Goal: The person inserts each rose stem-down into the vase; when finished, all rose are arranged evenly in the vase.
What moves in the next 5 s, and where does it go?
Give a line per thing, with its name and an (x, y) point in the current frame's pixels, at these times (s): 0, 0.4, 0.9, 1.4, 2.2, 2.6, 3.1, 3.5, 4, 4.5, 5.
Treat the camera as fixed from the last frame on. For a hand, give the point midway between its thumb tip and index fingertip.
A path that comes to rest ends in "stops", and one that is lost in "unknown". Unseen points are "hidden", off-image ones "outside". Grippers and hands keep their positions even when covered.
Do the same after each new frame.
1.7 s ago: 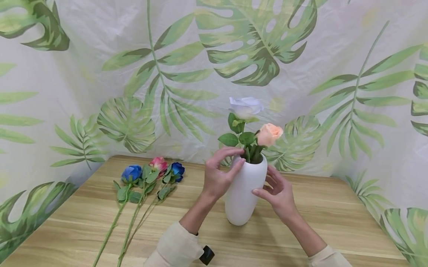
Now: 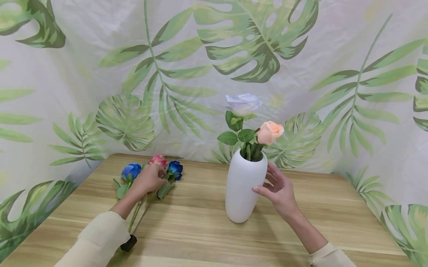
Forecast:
dark blue rose: (174, 171) (172, 171) (177, 172) (179, 169) (194, 157) (196, 157) (197, 154) (190, 136) (180, 118) (176, 109) (176, 106)
left hand: (160, 179) (157, 180) (156, 186) (161, 182) (170, 172) (172, 171) (174, 170) (174, 158) (173, 144) (172, 138) (172, 134)

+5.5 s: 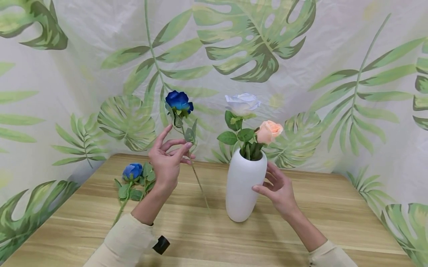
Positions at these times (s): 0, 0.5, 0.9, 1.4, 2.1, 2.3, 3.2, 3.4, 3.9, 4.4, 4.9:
dark blue rose: (179, 104) (159, 94) (139, 95) (135, 96) (145, 94) (150, 95) (161, 93) (164, 92) (175, 86) (193, 81) (199, 84)
left hand: (173, 133) (167, 124) (157, 121) (157, 119) (168, 117) (173, 118) (186, 121) (188, 121) (197, 121) (210, 120) (217, 129)

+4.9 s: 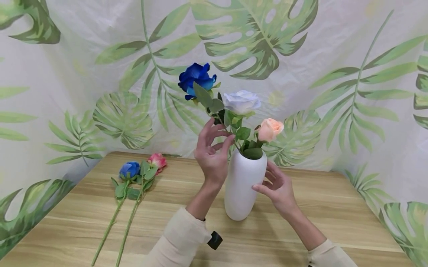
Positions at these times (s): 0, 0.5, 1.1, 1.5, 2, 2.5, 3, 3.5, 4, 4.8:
dark blue rose: (198, 81) (205, 82) (222, 95) (220, 95) (219, 93) (227, 99) (243, 106) (234, 105) (231, 98) (244, 116)
left hand: (216, 128) (224, 132) (230, 141) (230, 141) (228, 131) (230, 131) (237, 139) (235, 136) (226, 130) (232, 140)

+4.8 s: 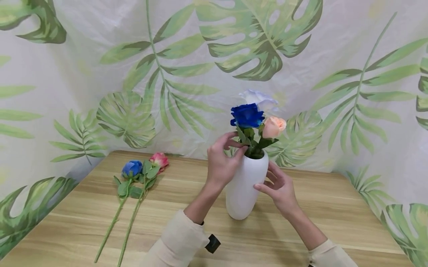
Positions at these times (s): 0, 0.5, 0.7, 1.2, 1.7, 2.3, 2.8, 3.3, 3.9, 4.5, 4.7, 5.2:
dark blue rose: (247, 116) (236, 116) stops
pink rose: (159, 162) (159, 162) (159, 162) (159, 162) (159, 162) (159, 162) (162, 162) (163, 160) (166, 148) (174, 134) (174, 130) (155, 117)
left hand: (235, 140) (229, 143) (222, 145) (189, 152) (153, 162) (142, 180) (141, 178) (143, 176) (149, 167) (153, 158) (154, 155) (151, 146)

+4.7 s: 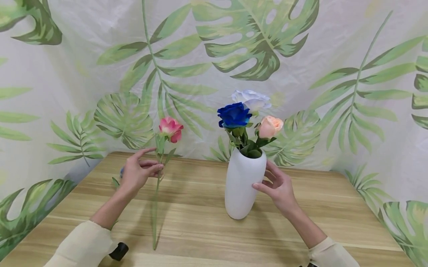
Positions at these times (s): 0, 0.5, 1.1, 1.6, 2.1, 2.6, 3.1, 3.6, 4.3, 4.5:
pink rose: (171, 131) (151, 118) (134, 116) (128, 117) (118, 120) (114, 113) (99, 105) (118, 99) (120, 96) (117, 95)
left hand: (152, 156) (149, 147) (141, 142) (138, 143) (135, 140) (137, 137) (136, 132) (137, 128) (145, 126) (144, 124)

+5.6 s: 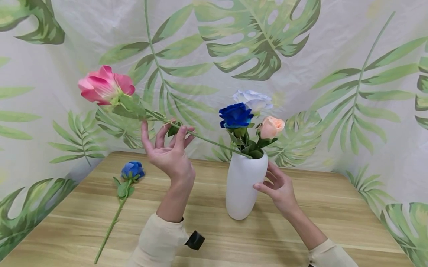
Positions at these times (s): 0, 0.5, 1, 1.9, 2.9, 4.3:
pink rose: (107, 87) (124, 82) (140, 84) (143, 81) (154, 66) (176, 63)
left hand: (158, 122) (180, 123) (192, 123) (199, 127) (217, 135) (220, 134)

